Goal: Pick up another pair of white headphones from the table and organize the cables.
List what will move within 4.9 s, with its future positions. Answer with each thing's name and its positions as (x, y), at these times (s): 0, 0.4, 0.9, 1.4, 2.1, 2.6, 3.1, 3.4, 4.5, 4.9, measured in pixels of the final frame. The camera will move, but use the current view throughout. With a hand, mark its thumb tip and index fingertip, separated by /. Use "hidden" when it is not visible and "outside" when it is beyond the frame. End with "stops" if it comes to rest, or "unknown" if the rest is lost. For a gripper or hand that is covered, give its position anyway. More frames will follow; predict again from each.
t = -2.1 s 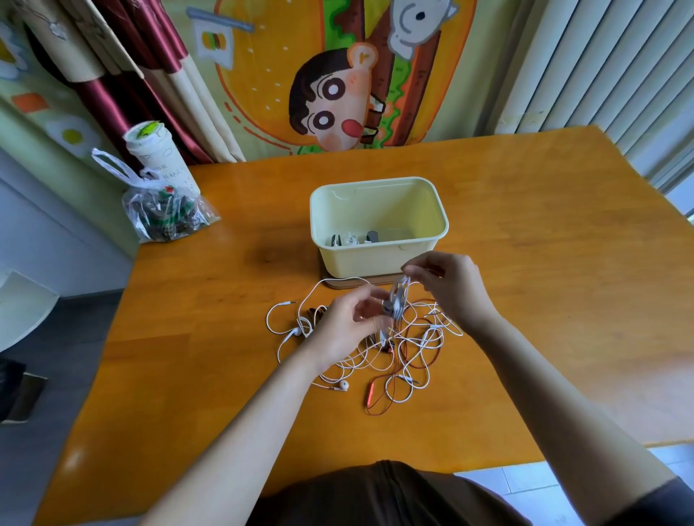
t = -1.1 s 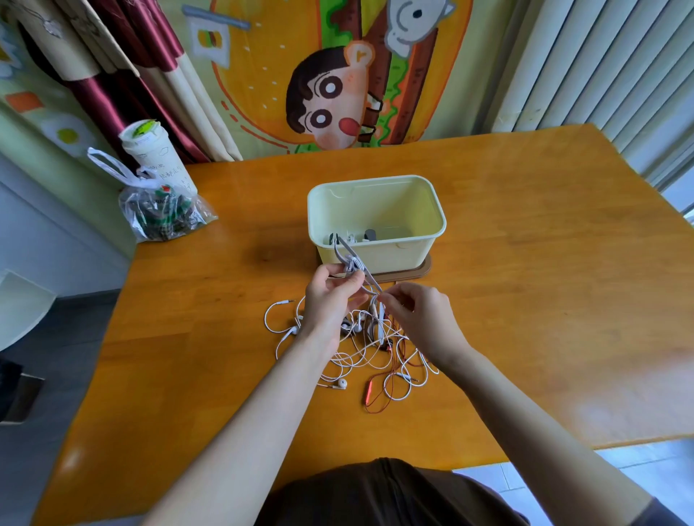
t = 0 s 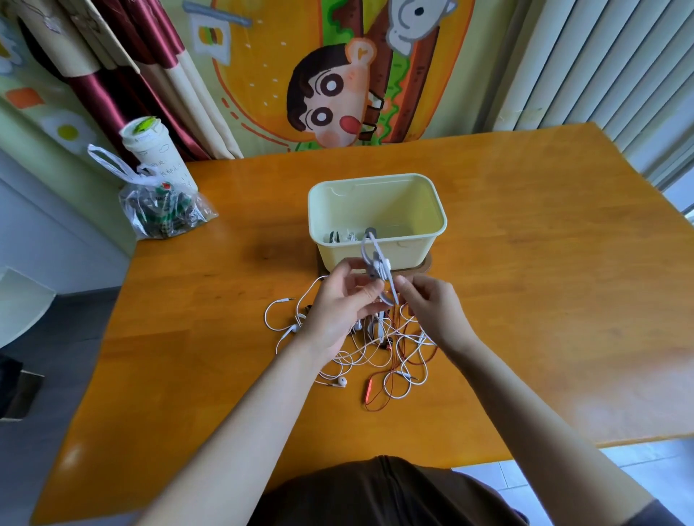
white earphones on gray cable winder: (380, 268) (350, 264) (380, 305) (351, 253) (357, 280) (382, 303) (343, 253) (340, 260) (383, 307) (361, 257)
left hand: (383, 282)/(381, 265) (356, 280)/(349, 270) (369, 316)/(375, 303) (359, 266)/(354, 255) (358, 296)/(353, 285) (381, 320)/(382, 302) (351, 265)/(344, 254) (348, 274)/(339, 266) (378, 327)/(381, 307) (365, 272)/(363, 258)
right hand: (395, 278)/(397, 301) (375, 291)/(372, 300) (389, 276)/(398, 288) (382, 289)/(380, 310) (378, 285)/(380, 295) (399, 271)/(400, 279) (376, 292)/(366, 300) (375, 292)/(365, 299) (400, 270)/(401, 275) (384, 285)/(380, 304)

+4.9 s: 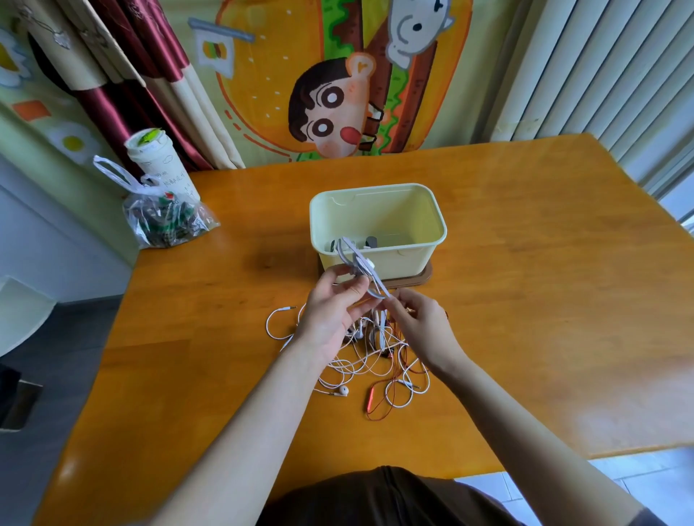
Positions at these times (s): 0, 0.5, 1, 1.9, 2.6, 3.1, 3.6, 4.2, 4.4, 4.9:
white earphones on gray cable winder: (362, 266) (353, 268) (364, 286) (362, 272) (376, 307) (381, 273) (354, 271) (381, 319) (383, 325) (373, 285)
left hand: (367, 281)/(364, 266) (361, 280)/(351, 271) (365, 300)/(360, 291) (366, 282)/(364, 271) (373, 314)/(374, 301) (381, 291)/(382, 274) (359, 286)/(352, 275) (370, 331)/(375, 319) (378, 342)/(381, 324) (376, 299)/(374, 284)
right hand: (385, 294)/(382, 313) (380, 303)/(376, 308) (381, 297)/(379, 303) (382, 301)/(380, 317) (394, 289)/(398, 298) (394, 277)/(391, 297) (378, 302)/(374, 304) (394, 296)/(402, 297) (395, 294)/(405, 296) (384, 306)/(387, 321)

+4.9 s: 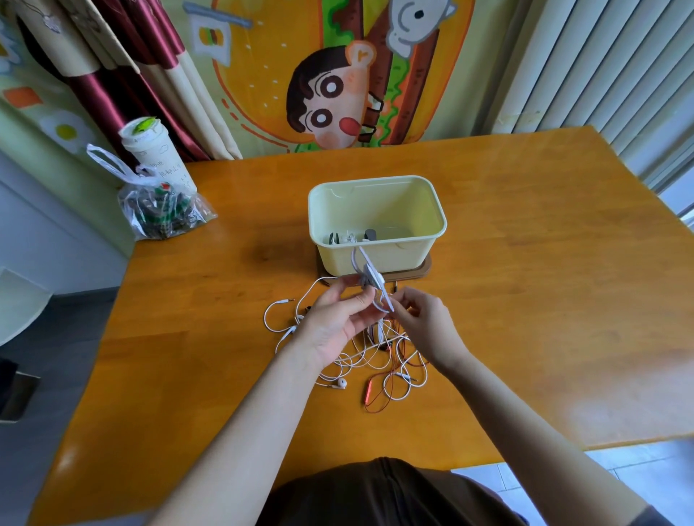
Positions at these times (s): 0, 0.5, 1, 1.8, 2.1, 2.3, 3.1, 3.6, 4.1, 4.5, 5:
white earphones on gray cable winder: (372, 278) (362, 281) (371, 295) (368, 299) (368, 301) (368, 296) (368, 278) (366, 275) (368, 270) (365, 269) (366, 265)
left hand: (375, 292)/(373, 276) (364, 296)/(357, 286) (379, 310)/(356, 282) (384, 309)/(376, 306) (384, 311)/(375, 315) (386, 308)/(377, 311) (370, 276)/(378, 288) (367, 274)/(369, 285) (367, 268)/(368, 281) (366, 266)/(370, 283) (367, 274)/(372, 280)
right hand: (383, 299)/(386, 314) (378, 309)/(375, 311) (382, 300)/(376, 294) (379, 292)/(372, 289) (388, 285)/(371, 277) (384, 290)/(374, 270) (375, 290)/(379, 286) (370, 286)/(373, 286) (371, 279)/(368, 254) (369, 278)/(370, 257) (388, 272)/(387, 273)

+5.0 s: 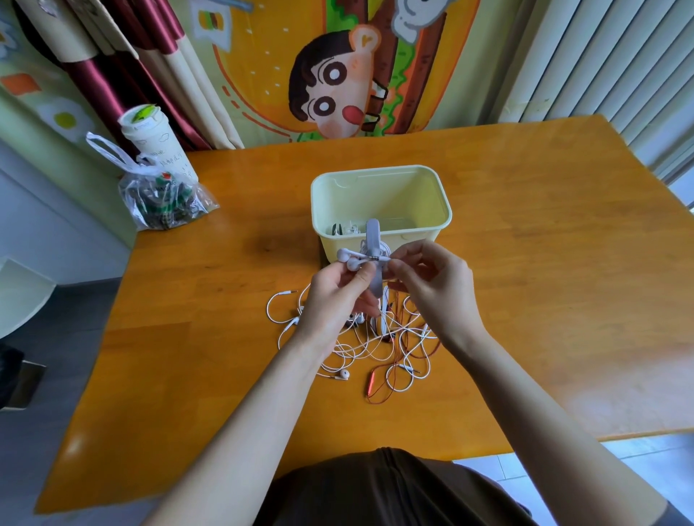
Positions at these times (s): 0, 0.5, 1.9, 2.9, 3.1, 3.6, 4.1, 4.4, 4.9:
left hand: (372, 265)/(377, 272) (367, 262)/(375, 266) (367, 268)/(366, 268) (366, 265)/(370, 264) (365, 266)/(368, 262) (370, 264)/(372, 267) (367, 270)/(370, 272) (371, 267)/(376, 269) (362, 270)/(362, 267)
right hand: (393, 263)/(392, 264) (399, 257)/(392, 254) (388, 265)/(382, 273) (388, 262)/(384, 271) (386, 263)/(383, 274) (390, 262)/(385, 262) (390, 268)/(384, 266) (384, 269)/(386, 268) (376, 269)/(374, 273)

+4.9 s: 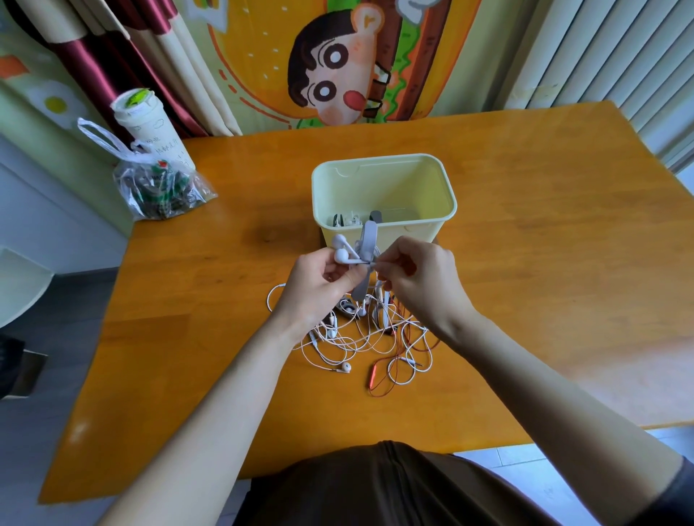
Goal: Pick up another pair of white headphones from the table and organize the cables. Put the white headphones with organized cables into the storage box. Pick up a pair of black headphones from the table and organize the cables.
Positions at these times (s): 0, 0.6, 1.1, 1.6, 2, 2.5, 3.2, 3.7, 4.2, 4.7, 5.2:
white earphones on gray cable winder: (363, 253) (356, 241) (374, 206) (342, 212) (339, 217) (347, 214) stops
loose white wired earphones: (371, 332) (371, 332) (371, 332) (371, 332) (371, 332) (371, 332) (355, 339) (351, 307) (344, 250) (369, 207) (366, 225)
left hand: (366, 264)/(365, 261) (361, 247)/(365, 248) (369, 218)/(372, 214) (327, 217)/(312, 195) (327, 217)/(312, 195) (336, 270)/(333, 264) (336, 321)/(341, 320) (332, 283)/(334, 289) (330, 275)/(341, 292) (347, 207)/(369, 224) (323, 206)/(369, 216)
right hand: (380, 263)/(378, 267) (376, 260)/(387, 231) (378, 228)/(376, 232) (349, 208)/(366, 218) (346, 210)/(356, 206) (358, 266)/(352, 259) (339, 324)/(348, 298) (351, 308)/(345, 309) (382, 192)/(374, 203) (404, 253)/(405, 229) (362, 246)/(362, 263)

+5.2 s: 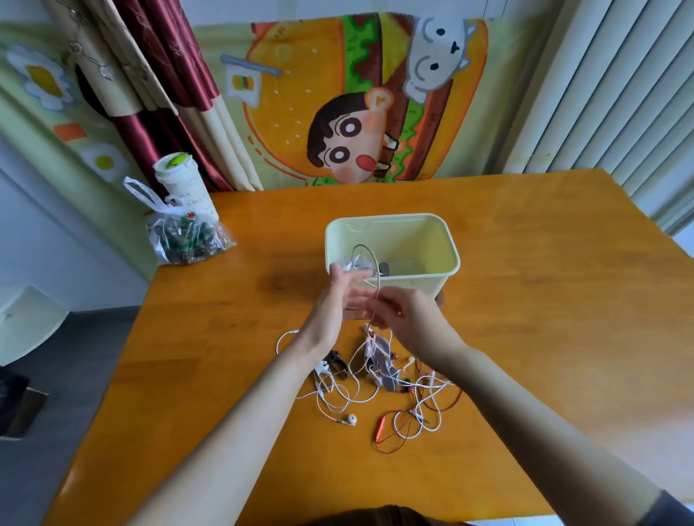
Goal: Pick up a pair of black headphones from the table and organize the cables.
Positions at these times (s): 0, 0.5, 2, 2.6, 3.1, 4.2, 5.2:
loose white wired earphones: (375, 280) (403, 271) (391, 311) (375, 351) (378, 333) (406, 284) (374, 341)
left hand: (336, 262)/(378, 272) (356, 320)/(367, 340) (351, 350)/(355, 352) (377, 345)/(375, 347) (349, 348)/(361, 351) (355, 340)/(360, 362) (368, 324)/(385, 310)
right hand: (371, 300)/(370, 316) (440, 221)/(425, 229) (431, 290)/(425, 291) (377, 341)/(377, 347) (398, 301)/(393, 310) (465, 233)/(451, 239) (369, 318)/(369, 329)

